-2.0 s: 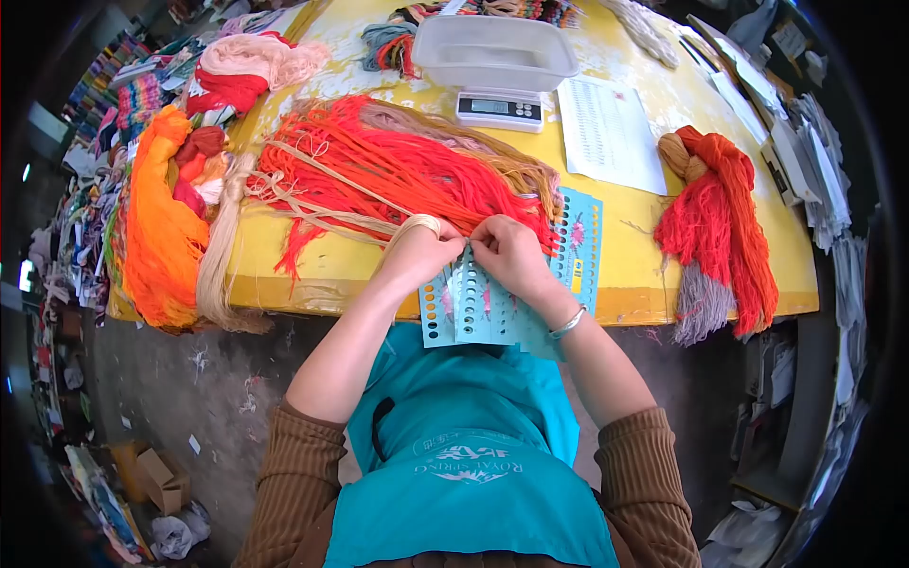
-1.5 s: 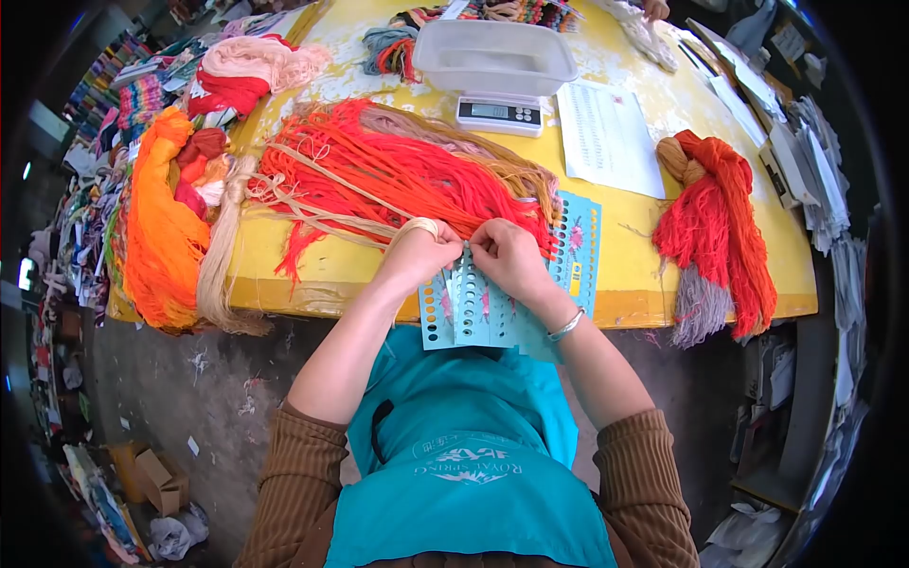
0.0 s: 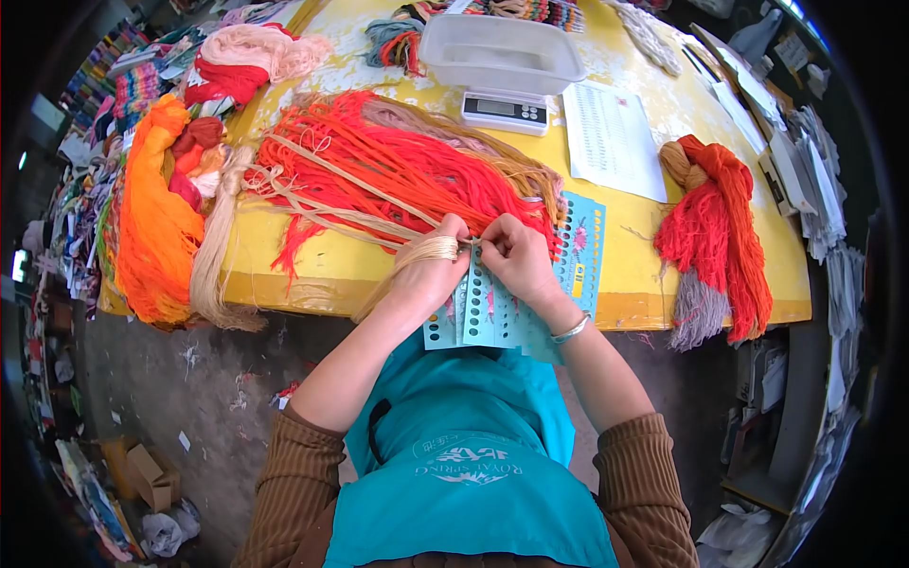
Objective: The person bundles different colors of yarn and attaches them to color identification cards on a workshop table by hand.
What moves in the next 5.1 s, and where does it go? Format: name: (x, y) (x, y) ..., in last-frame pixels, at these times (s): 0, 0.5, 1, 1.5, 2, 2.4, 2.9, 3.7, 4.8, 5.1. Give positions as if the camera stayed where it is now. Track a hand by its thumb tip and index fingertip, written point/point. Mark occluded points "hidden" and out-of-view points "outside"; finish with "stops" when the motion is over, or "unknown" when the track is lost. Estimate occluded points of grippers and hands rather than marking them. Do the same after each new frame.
beige yarn bundle: (430, 250) (416, 243) (377, 198) (383, 242) (400, 244) (414, 231) (408, 233) (270, 270) (390, 264) (391, 265)
left hand: (466, 248)/(456, 235) (454, 245)/(446, 244) (405, 198)/(402, 193) (428, 248)/(431, 250) (444, 250)/(441, 244) (446, 248)/(452, 252) (411, 250)/(413, 257) (206, 228)/(226, 197) (425, 252)/(420, 245) (425, 251)/(420, 244)
right hand: (487, 247)/(490, 242) (480, 251)/(482, 244) (466, 263)/(472, 238) (451, 251)/(459, 249) (463, 247)/(465, 242) (468, 249)/(471, 245) (443, 271)/(454, 241) (447, 269)/(454, 244) (450, 249)/(450, 246) (451, 250)/(454, 245)

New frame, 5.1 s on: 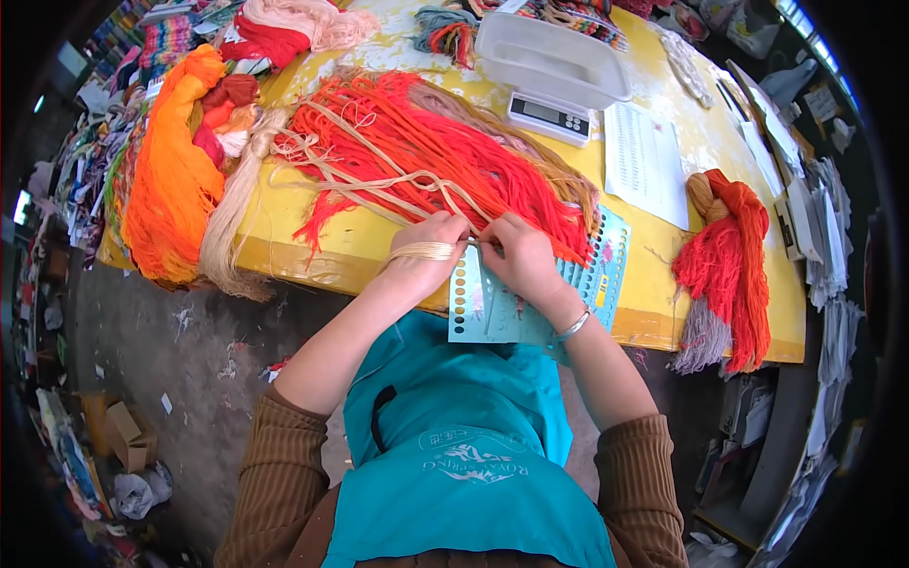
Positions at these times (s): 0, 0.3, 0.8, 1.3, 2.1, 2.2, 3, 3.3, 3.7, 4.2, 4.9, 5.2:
beige yarn bundle: (425, 251) (431, 252) (416, 253) (373, 241) (407, 253) (402, 256) (357, 324) (341, 349) (433, 323) (436, 322) (428, 312) (426, 311)
left hand: (461, 242)/(457, 235) (465, 244)/(462, 234) (455, 242)/(452, 239) (421, 230)/(415, 230) (446, 242)/(440, 238) (438, 239)/(432, 238) (347, 304)/(364, 315) (331, 309)/(365, 304) (433, 329)/(474, 322) (435, 327)/(469, 316) (445, 328)/(453, 300) (447, 329)/(453, 299)
right hand: (488, 246)/(490, 240) (491, 248)/(496, 241) (482, 252)/(490, 240) (473, 255)/(478, 245) (467, 246)/(472, 241) (467, 248)/(471, 242) (464, 251)/(466, 237) (451, 266)/(451, 255) (447, 338)/(446, 335) (457, 333)/(455, 336) (466, 330)/(459, 330) (468, 329)/(462, 333)

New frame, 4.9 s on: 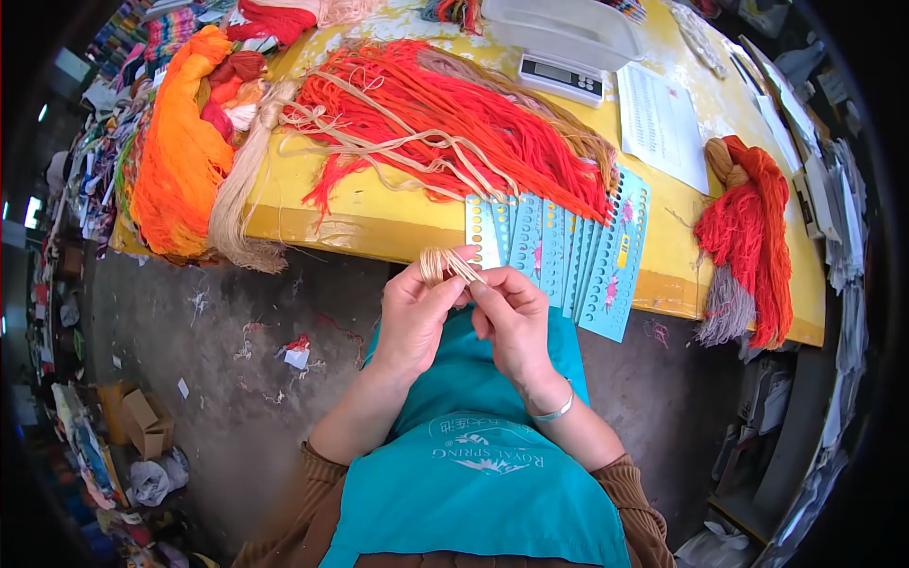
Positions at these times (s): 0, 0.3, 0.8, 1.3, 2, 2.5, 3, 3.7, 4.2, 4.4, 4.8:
beige yarn bundle: (439, 264) (437, 264) (433, 263) (284, 278) (223, 311) (346, 278) (591, 136) (590, 219) (488, 210) (396, 178) (458, 187)
beige yarn strand: hidden hidden hidden (541, 239) (764, 275) (770, 167) (689, 158) (791, 188) (807, 244) (805, 244) (714, 257)
left hand: (458, 281)/(466, 252) (459, 282)/(466, 250) (442, 287)/(465, 249) (221, 261)/(220, 283) (199, 269)/(201, 281) (270, 203)/(303, 155) (679, 179)/(676, 194) (629, 266)/(619, 278) (468, 114)/(494, 115) (336, 67)/(365, 48) (518, 201)/(525, 193)
right hand: (480, 284)/(473, 284) (483, 283)/(476, 286) (492, 285)/(488, 288) (706, 167)/(701, 186) (838, 164)/(833, 152) (811, 82)/(785, 89) (694, 123)/(669, 144) unknown

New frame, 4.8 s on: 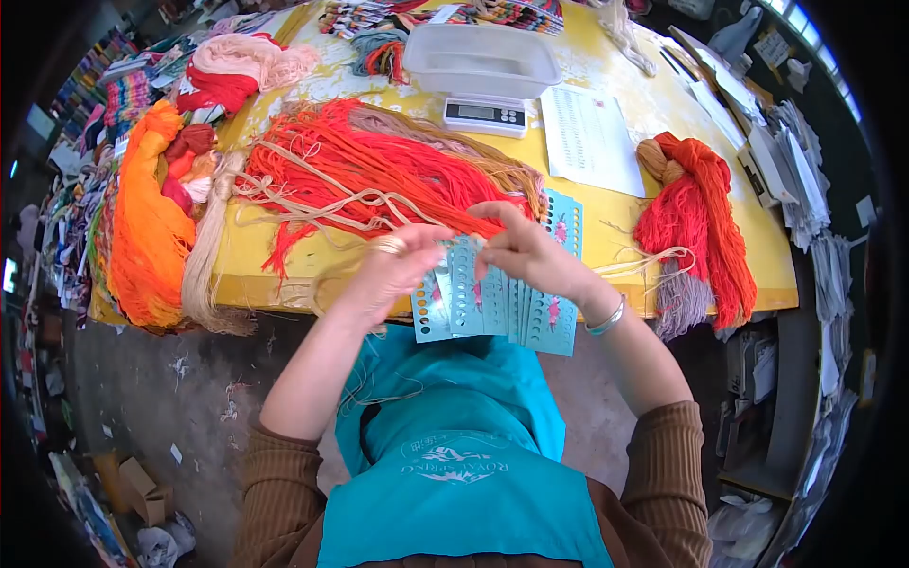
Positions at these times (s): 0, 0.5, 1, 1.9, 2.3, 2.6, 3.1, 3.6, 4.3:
beige yarn bundle: (388, 246) (421, 236) (378, 281) (427, 223) (439, 227) (463, 225) (299, 215) (269, 260) (123, 302)
beige yarn strand: (639, 263) (633, 265) (628, 266) (631, 265) (626, 264) (619, 263) (375, 195) (351, 198) (421, 188)
left hand: (442, 250)/(449, 240) (464, 229)/(470, 239) (473, 245)/(482, 244) (458, 237)/(463, 242) (481, 231)/(489, 245) (489, 248)/(490, 251) (272, 135)/(265, 145) (217, 180)/(223, 186) (22, 251)/(32, 216)
right hand: (490, 260)/(475, 219) (493, 233)/(493, 232) (500, 240)/(500, 238) (488, 243)/(494, 239) (482, 228)/(493, 232) (483, 229)/(487, 225) (493, 241)/(493, 229) (490, 240)/(489, 229) (485, 246)/(483, 232)

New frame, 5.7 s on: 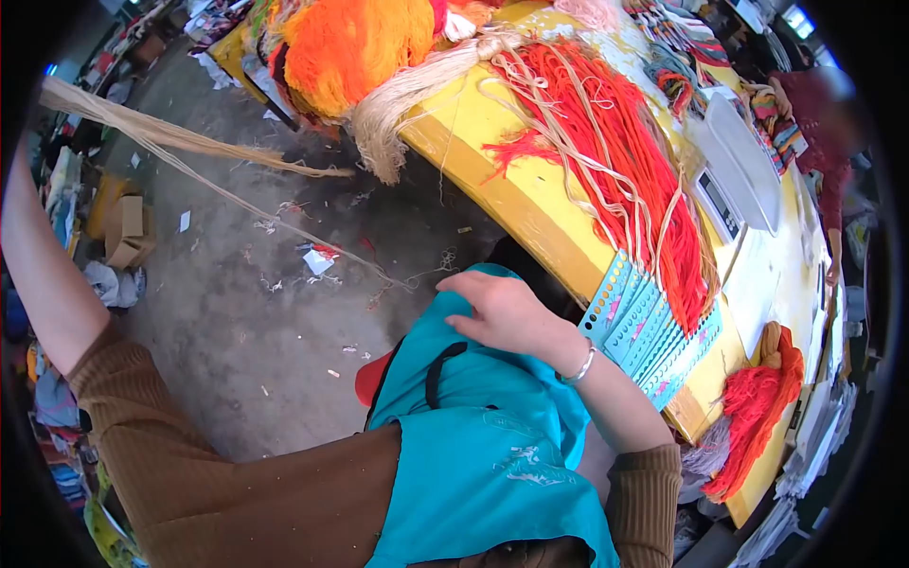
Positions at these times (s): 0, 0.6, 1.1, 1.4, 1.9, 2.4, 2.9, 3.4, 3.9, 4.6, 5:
beige yarn bundle: (135, 124) (212, 152) (466, 281) (542, 291) (551, 279) (557, 282) (561, 282) (562, 282) (561, 283) (387, 205) (263, 217)
beige yarn strand: hidden hidden hidden hidden hidden hidden hidden hidden hidden (694, 322) (722, 355)
right hand: (456, 322)/(444, 286) (498, 329)/(494, 306) (522, 311)/(519, 301) (542, 315)/(540, 308) (577, 321)/(570, 319) (587, 320)/(580, 322) (591, 321)/(584, 322) (591, 323)/(586, 323) (581, 321)/(577, 321) (765, 328)/(754, 330) (841, 413)/(839, 410)

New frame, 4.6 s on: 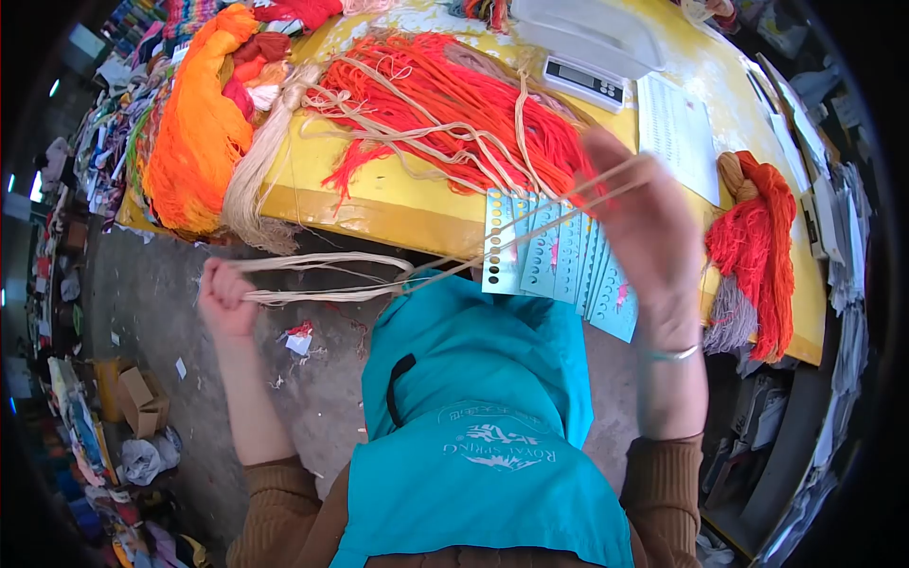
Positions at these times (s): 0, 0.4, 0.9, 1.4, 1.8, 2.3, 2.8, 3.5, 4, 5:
beige yarn bundle: (270, 280) (216, 334) (339, 233) (553, 200) (541, 194) (561, 201) (557, 193) (542, 183) (563, 194) (372, 144)
beige yarn strand: (547, 220) (690, 218) (715, 197) (713, 255) (705, 261) (711, 262) (711, 260) (708, 260) (711, 260) (466, 129)
blue perforated color cards: (561, 256) (561, 256) (561, 256) (561, 256) (581, 263) (578, 265) (577, 265) (574, 265) (577, 265) (567, 262)
left hand: (209, 261)/(209, 276) (147, 324)/(149, 334) (412, 184)/(445, 178) (599, 226)/(591, 232) (578, 199)/(582, 213) (593, 229)/(592, 223) (587, 217)/(592, 215) (570, 207)/(570, 212) (595, 217)/(595, 231) (380, 35)/(380, 32)
right hand: (654, 166)/(636, 179) (851, 197)/(847, 196) (703, 213)/(700, 185) (601, 253)/(598, 210) (614, 214)/(612, 215) (610, 219)/(609, 218) (607, 218)/(606, 216) (593, 221)/(600, 216) (586, 216)/(601, 214) (596, 234)/(601, 213)

